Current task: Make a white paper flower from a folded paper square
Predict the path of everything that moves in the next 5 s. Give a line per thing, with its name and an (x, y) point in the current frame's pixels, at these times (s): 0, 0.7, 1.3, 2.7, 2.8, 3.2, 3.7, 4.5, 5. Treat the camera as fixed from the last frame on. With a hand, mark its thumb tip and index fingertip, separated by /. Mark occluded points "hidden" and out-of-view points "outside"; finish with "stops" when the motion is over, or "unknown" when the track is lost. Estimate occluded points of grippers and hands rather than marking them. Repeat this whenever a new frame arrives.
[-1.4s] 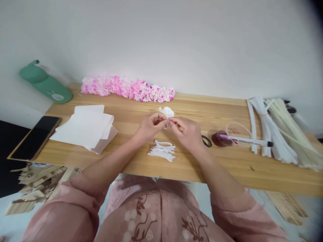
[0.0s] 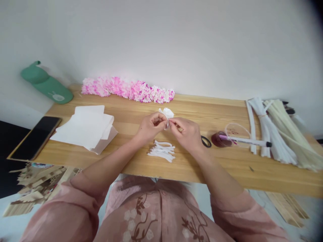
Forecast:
white paper flower: (167, 115) (176, 92) (174, 97) (169, 104) (171, 106) (173, 111) (181, 109) (170, 104) (169, 104)
left hand: (168, 122)/(166, 123) (176, 102)/(173, 102) (175, 103)/(171, 104) (166, 107)/(163, 111) (167, 109)/(165, 113) (170, 111)/(168, 115) (174, 109)/(172, 112) (169, 108)/(164, 114) (171, 108)/(165, 113)
right hand: (171, 123)/(166, 123) (179, 102)/(173, 103) (178, 106)/(172, 105) (173, 112)/(175, 104) (172, 114)/(178, 98) (179, 108)/(175, 108) (184, 102)/(181, 106) (183, 103)/(178, 98) (173, 111)/(171, 104)

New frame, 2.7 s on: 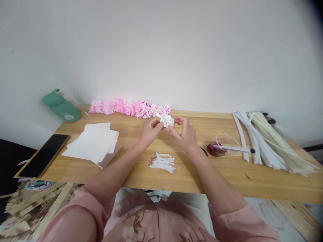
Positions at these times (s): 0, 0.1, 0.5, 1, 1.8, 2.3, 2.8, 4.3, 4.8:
white paper flower: (166, 120) (168, 121) (170, 125) (176, 124) (167, 120) (166, 120) (164, 120) (170, 119) (169, 120)
left hand: (164, 123)/(162, 126) (165, 124)/(164, 128) (168, 126)/(166, 129) (170, 125)/(169, 127) (167, 123)/(163, 129) (168, 123)/(163, 128) (163, 123)/(161, 112) (167, 128)/(169, 127) (169, 126)/(168, 130)
right hand: (170, 127)/(172, 120) (170, 128)/(174, 115) (175, 123)/(172, 123) (179, 119)/(176, 121) (177, 119)/(173, 115) (170, 126)/(168, 120) (170, 126)/(167, 119) (174, 126)/(170, 126) (172, 126)/(169, 126)

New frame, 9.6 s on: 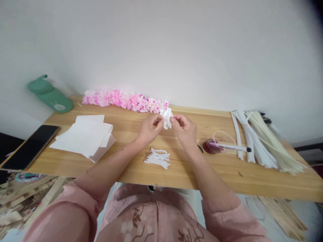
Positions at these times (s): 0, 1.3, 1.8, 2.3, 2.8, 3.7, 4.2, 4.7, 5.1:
left hand: (164, 121)/(163, 124) (163, 117)/(162, 120) (161, 121)/(161, 117) (162, 120)/(161, 117) (162, 121)/(162, 118) (163, 118)/(160, 124) (165, 122)/(164, 119) (163, 119)/(161, 122) (166, 122)/(164, 124)

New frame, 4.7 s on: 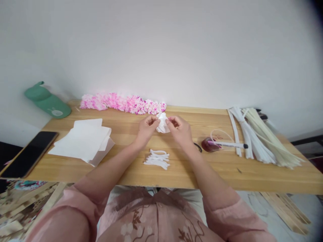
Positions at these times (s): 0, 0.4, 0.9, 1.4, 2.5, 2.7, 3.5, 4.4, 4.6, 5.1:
left hand: (161, 120)/(159, 123) (164, 122)/(162, 125) (163, 121)/(160, 125) (164, 123)/(162, 127) (157, 115)/(155, 121) (156, 115)/(155, 122) (164, 122)/(161, 121) stops
right hand: (167, 121)/(166, 122) (167, 120)/(167, 121) (168, 119)/(168, 120) (166, 120)/(168, 121) (166, 120)/(169, 115) (161, 127)/(161, 120) (167, 122)/(165, 123) (171, 117)/(172, 119) (169, 118)/(170, 119) (165, 122)/(166, 121)

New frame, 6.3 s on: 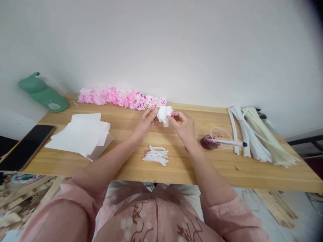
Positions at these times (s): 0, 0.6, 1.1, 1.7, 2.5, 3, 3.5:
left hand: (159, 109)/(159, 111) (160, 114)/(156, 108) (161, 114)/(157, 110) (165, 118)/(163, 118) (163, 118)/(161, 119) (164, 118)/(163, 119) (161, 120)/(163, 121)
right hand: (169, 117)/(169, 118) (171, 115)/(171, 111) (165, 118)/(165, 119) (170, 115)/(165, 117) (166, 119)/(163, 118) (166, 118)/(164, 120) (166, 120)/(164, 121)

